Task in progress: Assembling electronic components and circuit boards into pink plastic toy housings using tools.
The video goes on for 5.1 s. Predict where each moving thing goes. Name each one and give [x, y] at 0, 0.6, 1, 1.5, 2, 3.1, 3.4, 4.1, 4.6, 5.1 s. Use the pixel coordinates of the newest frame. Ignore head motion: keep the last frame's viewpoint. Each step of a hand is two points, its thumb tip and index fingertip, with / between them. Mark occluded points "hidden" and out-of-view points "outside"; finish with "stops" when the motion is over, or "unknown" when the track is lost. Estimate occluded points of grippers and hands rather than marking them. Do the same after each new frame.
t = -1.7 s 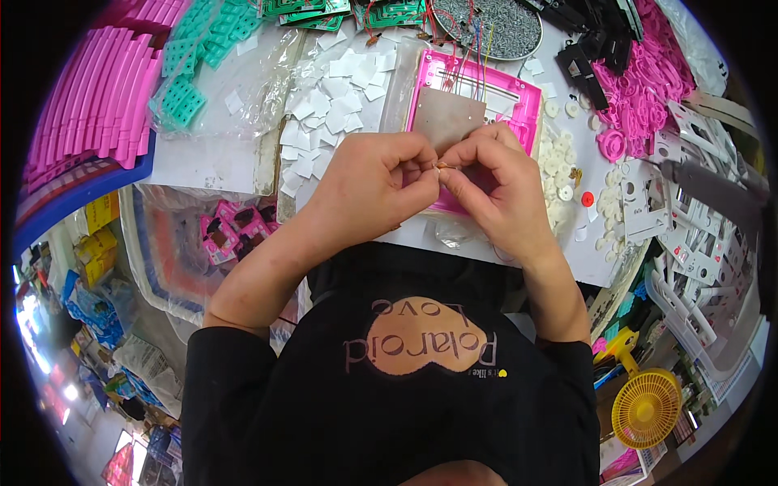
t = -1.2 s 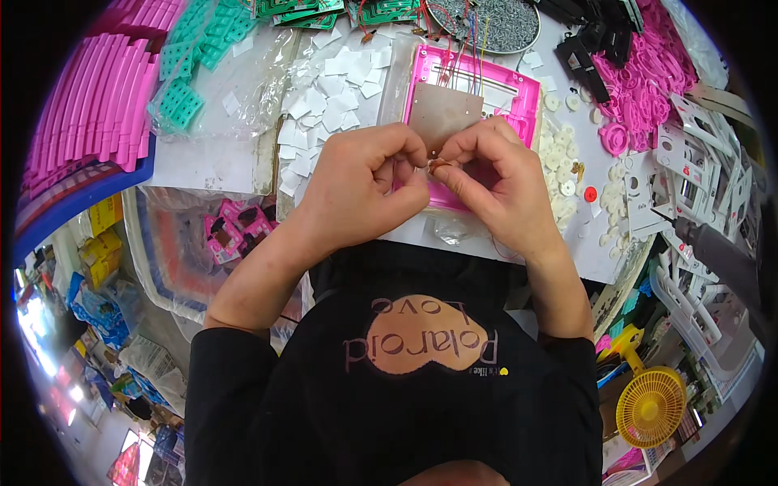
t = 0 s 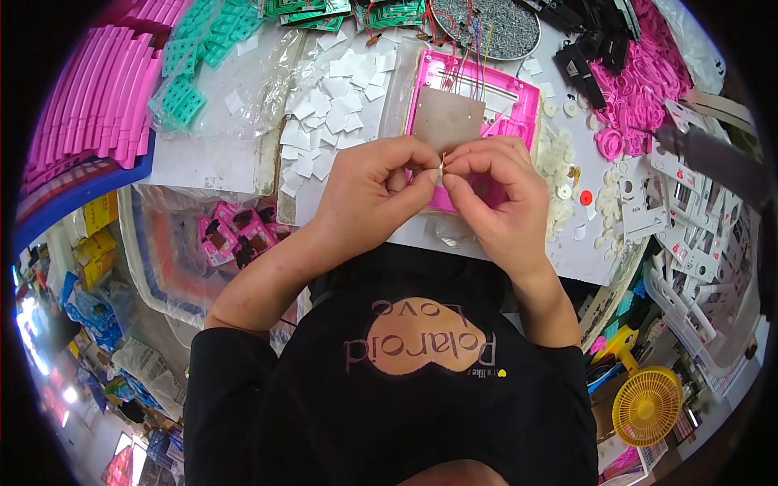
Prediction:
pink plastic toy housing: [473, 128] [473, 128] [473, 128] [473, 128] [473, 128] [473, 128] [473, 128] [473, 128] [471, 133] [485, 140]
small orange circuit board: [442, 162] [441, 160] [447, 155] [439, 155] [436, 161] [425, 166] [422, 168] [421, 171] [421, 172] hidden
white adhesive backing paper: [440, 174] [437, 168] [442, 161] [439, 161] [429, 156] [433, 173] [428, 137] [421, 120] [424, 121] [427, 123]
left hand: [429, 179]/[429, 174] [420, 204]/[409, 160] [393, 203]/[392, 176] [423, 162]/[418, 153] [415, 153]/[416, 143] [419, 171]/[417, 164] [418, 123]/[421, 114] [386, 143]/[396, 120] [430, 132]/[438, 119] [450, 131]/[468, 129]
right hand: [448, 181]/[455, 171] [454, 172]/[462, 165] [454, 169]/[458, 163] [452, 172]/[458, 167] [445, 184]/[448, 172] [449, 212]/[437, 186] [451, 213]/[433, 177] [464, 209]/[435, 169] [463, 213]/[429, 177] [469, 194]/[470, 167]

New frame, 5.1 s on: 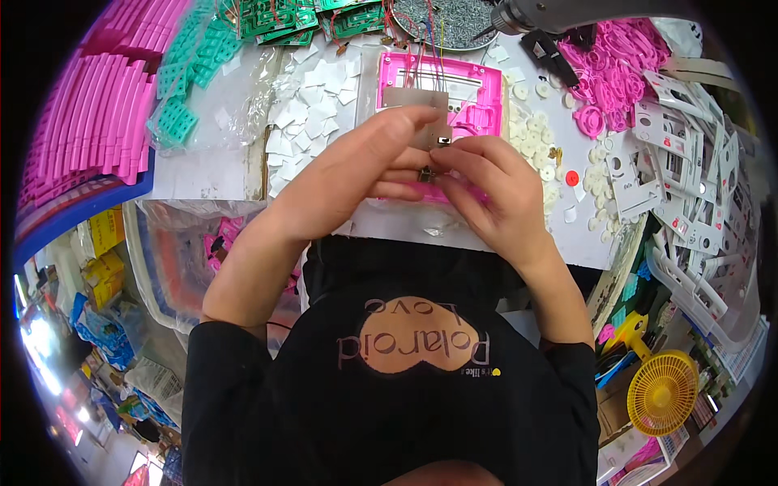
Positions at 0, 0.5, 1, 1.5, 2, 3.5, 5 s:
large brown circuit board with wires: [415, 103] [415, 103] [415, 103] [415, 103] [415, 103] [415, 103] [400, 126]
small switch with red wires: [427, 175] [467, 179] [450, 205] [457, 211] hidden [477, 198] hidden
left hand: [405, 118]/[434, 119] [432, 178]/[449, 118] [445, 185]/[455, 176] [475, 162]/[486, 148] [429, 207]/[445, 191] [439, 220]/[473, 200] [352, 94]/[342, 69]
right hand: [443, 182]/[438, 154] [459, 193]/[456, 171] [464, 223]/[454, 209] [465, 227]/[463, 213] [481, 206]/[479, 194] [483, 202]/[486, 200] [436, 171]/[418, 143]

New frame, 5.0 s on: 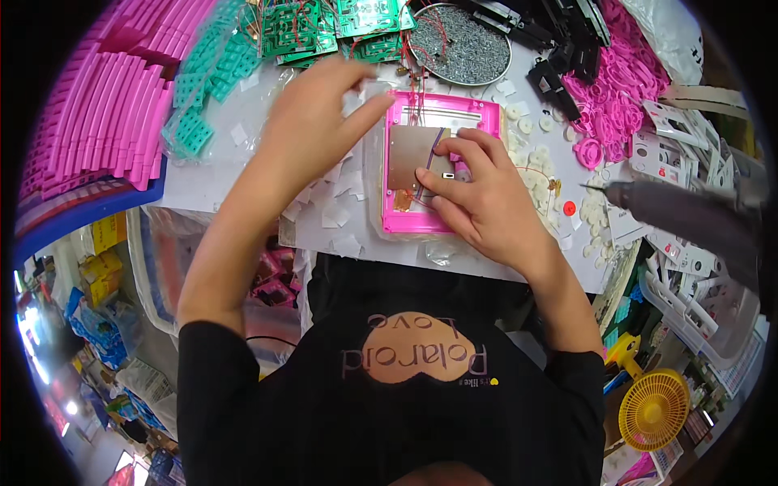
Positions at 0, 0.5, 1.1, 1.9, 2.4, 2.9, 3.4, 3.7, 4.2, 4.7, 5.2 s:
left hand: [374, 123]/[365, 98] [427, 97]/[431, 81] [448, 133]/[451, 125] [448, 125]/[449, 118] [453, 137]/[458, 133] [453, 155]/[453, 145] [447, 136]/[446, 124] [449, 138]/[449, 131] [448, 139]/[447, 131] [469, 124]/[471, 121] [454, 126]/[449, 120]
right hand: [445, 201]/[431, 174] [460, 100]/[452, 79] [465, 162]/[470, 161] [474, 151]/[478, 142] [473, 172]/[478, 168] [484, 170]/[485, 161] [477, 151]/[480, 140] [471, 145]/[474, 138] [473, 149]/[474, 141] [483, 175]/[473, 152] [469, 172]/[464, 141]

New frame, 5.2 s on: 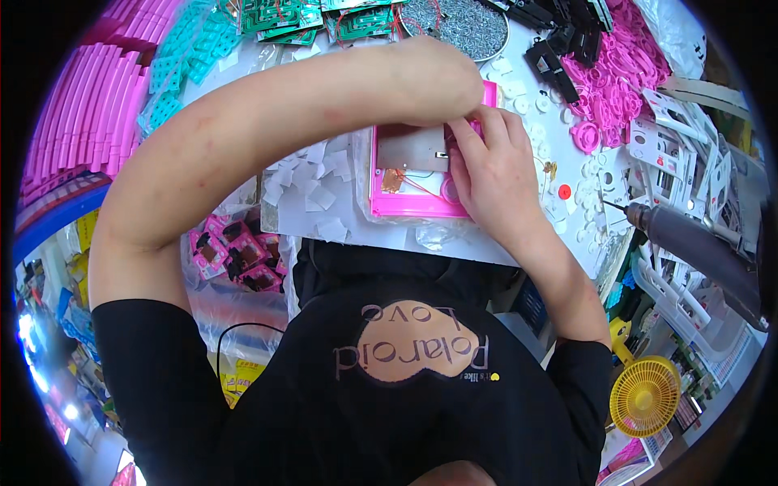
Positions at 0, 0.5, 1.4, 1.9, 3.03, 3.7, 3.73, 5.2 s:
large brown circuit board with wires: [412, 145] [401, 128] [383, 100] [411, 109] [422, 142] hidden hidden hidden
gray electric screwdriver: [703, 253] [703, 253] [693, 133] [689, 115] [623, 92] [615, 99] [612, 97] [617, 109]
left hand: [441, 102]/[436, 96] [456, 126]/[449, 107] [464, 99]/[453, 89] [433, 171]/[438, 163] [439, 109]/[436, 99] [447, 114]/[444, 115] [448, 113]/[444, 113] [448, 116]/[437, 109]
right hand: [459, 150]/[454, 118] [500, 140]/[494, 114] [676, 118]/[691, 74] [642, 85]/[654, 53] [531, 75]/[536, 46] [515, 86]/[525, 56] [512, 85]/[521, 57] [522, 85]/[533, 68]

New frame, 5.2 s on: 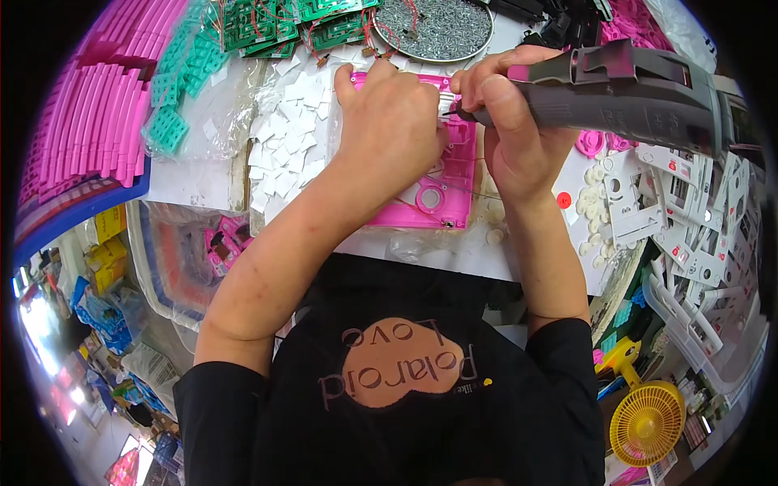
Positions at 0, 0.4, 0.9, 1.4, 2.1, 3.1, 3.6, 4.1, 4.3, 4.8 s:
large brown circuit board with wires: hidden hidden [411, 171] [389, 126] [405, 158] stops
gray electric screwdriver: [608, 100] [597, 98] [597, 96] [679, 105] [690, 260] stops
left hand: [431, 120]/[419, 114] [423, 119]/[421, 109] [426, 103]/[421, 94] [416, 194]/[417, 188] [412, 120]/[427, 106] [398, 144]/[418, 132] [399, 142]/[418, 130] [437, 142]/[432, 132] [432, 138]/[427, 131] [406, 135]/[408, 126]
right hand: [485, 80]/[499, 59] [473, 79]/[486, 65] [473, 81]/[488, 62] [607, 83]/[651, 56] [462, 156]/[462, 144] [444, 123]/[444, 114] [450, 143]/[446, 124] [457, 141]/[459, 124] [452, 137]/[452, 122] [446, 126]/[441, 116]

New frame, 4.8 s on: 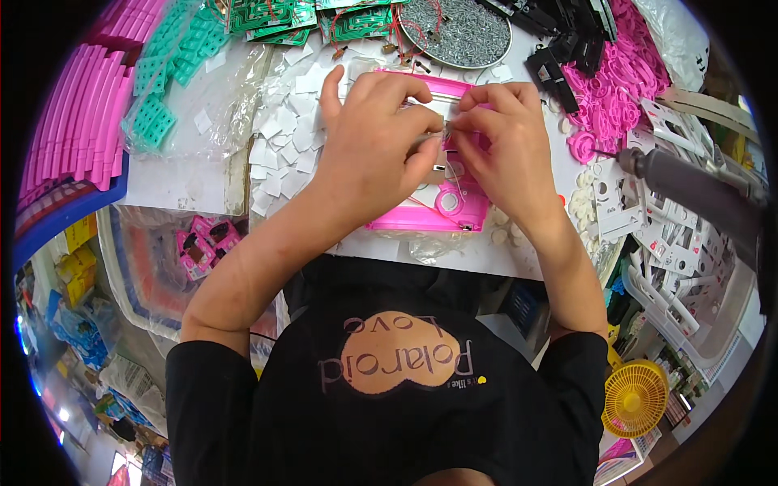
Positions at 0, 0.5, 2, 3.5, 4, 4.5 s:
left hand: [428, 139]/[431, 130] [423, 142]/[429, 137] [444, 125]/[437, 122] [418, 137]/[420, 128] [453, 150]/[447, 143] [445, 146]/[446, 138]
right hand: [464, 132]/[461, 122] [461, 138]/[460, 131] [466, 135]/[470, 121] [463, 132]/[461, 125] [492, 136]/[486, 124] [471, 142]/[470, 132]

